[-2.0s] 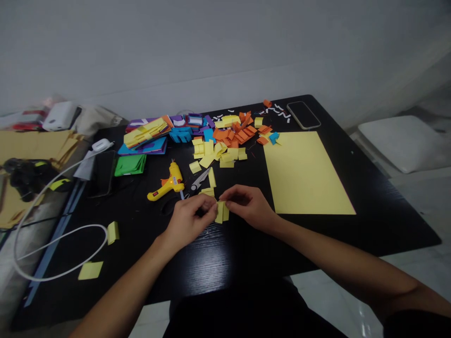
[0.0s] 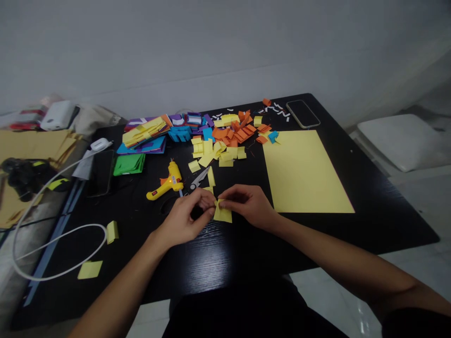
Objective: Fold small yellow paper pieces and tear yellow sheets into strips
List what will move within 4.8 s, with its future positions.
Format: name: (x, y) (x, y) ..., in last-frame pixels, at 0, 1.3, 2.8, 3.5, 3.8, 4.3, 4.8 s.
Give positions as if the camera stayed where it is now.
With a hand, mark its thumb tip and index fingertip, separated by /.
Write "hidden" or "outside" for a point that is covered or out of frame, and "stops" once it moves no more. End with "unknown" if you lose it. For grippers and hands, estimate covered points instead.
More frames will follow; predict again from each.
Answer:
left hand: (214, 210)/(215, 205) (217, 213)/(220, 205) (216, 212)/(219, 204) (216, 212)/(219, 204) (217, 211)/(219, 203) (224, 206)/(219, 204) (223, 208)/(220, 204)

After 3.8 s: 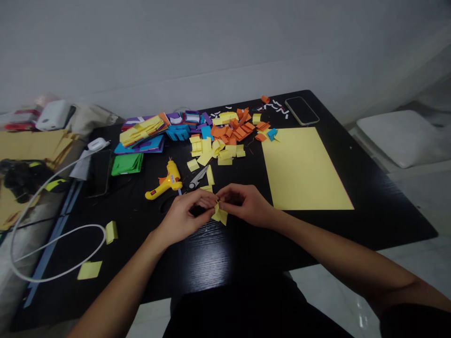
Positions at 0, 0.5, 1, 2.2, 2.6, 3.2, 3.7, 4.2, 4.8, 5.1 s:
small folded yellow paper piece: (220, 214) (218, 207) (217, 205) (216, 203) (212, 204) (214, 205) (213, 207) (209, 204) (214, 208) (216, 209)
left hand: (216, 210)/(218, 202) (222, 205)/(218, 203) (222, 206)/(219, 203) (223, 213)/(219, 197) (214, 204)/(218, 198) (218, 199)/(217, 201) (220, 203)/(214, 205) (218, 199)/(211, 200) stops
right hand: (217, 207)/(215, 200) (223, 202)/(218, 202) (224, 201)/(221, 200) (222, 200)/(221, 197) (217, 205)/(217, 201) stops

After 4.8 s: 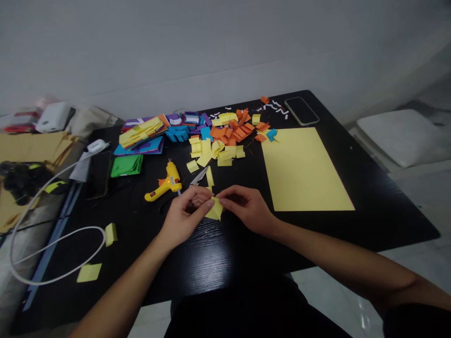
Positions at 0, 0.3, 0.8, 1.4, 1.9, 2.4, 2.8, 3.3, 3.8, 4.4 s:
left hand: (215, 201)/(213, 198) (215, 202)/(214, 201) (215, 203)/(214, 201) (215, 201)/(215, 206) stops

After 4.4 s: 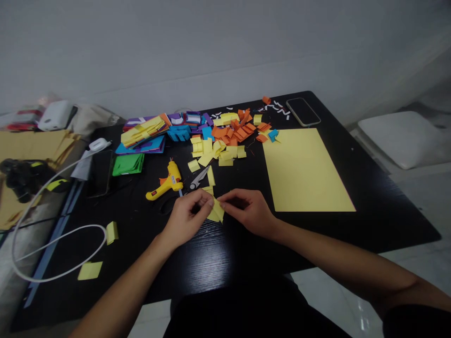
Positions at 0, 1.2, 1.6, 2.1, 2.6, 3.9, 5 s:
left hand: (213, 201)/(213, 208) (215, 201)/(213, 207) (215, 202)/(213, 207) (215, 204)/(211, 208) (214, 204)/(212, 208) (211, 196)/(214, 195) (215, 201)/(216, 200)

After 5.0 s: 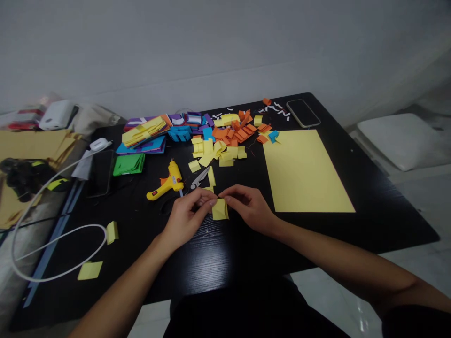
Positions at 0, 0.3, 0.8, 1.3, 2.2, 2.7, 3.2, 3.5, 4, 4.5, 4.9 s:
left hand: (216, 201)/(217, 200) (216, 202)/(222, 202) (214, 201)/(215, 207) (216, 203)/(209, 201) (216, 203)/(213, 196) (213, 199)/(209, 194) (208, 198)/(209, 196) (209, 199)/(209, 196) (211, 200)/(210, 196) (216, 206)/(215, 203) (214, 205)/(216, 203)
right hand: (223, 199)/(219, 198) (221, 201)/(224, 196) (226, 198)/(218, 196) (227, 206)/(216, 205) (224, 203)/(218, 205) (220, 210)/(219, 201) (215, 213)/(216, 200) (216, 213)/(216, 201) (221, 205)/(220, 206) (225, 207)/(224, 210) (224, 194)/(220, 194)

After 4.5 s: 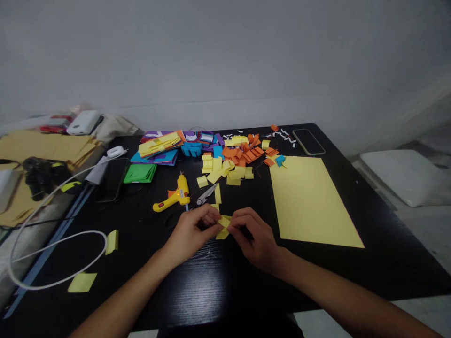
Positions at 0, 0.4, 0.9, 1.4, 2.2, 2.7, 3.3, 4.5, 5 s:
small folded yellow paper piece: (223, 227) (226, 230) (226, 234) (228, 237) (227, 236) (225, 233) (226, 232) (223, 246) (223, 246)
left hand: (222, 226)/(220, 222) (220, 224)/(222, 222) (222, 228)/(224, 227) (224, 230)/(228, 229) (223, 228)/(224, 228) (223, 227)/(221, 226) (222, 225)/(222, 225) (219, 236)/(221, 233) (220, 242)/(220, 238)
right hand: (231, 228)/(231, 231) (231, 214)/(227, 214) (225, 222)/(222, 220) (225, 222)/(223, 222) (225, 223)/(224, 221) (228, 230)/(223, 227) (225, 230)/(225, 224) (221, 247)/(219, 239) (222, 243)/(217, 240)

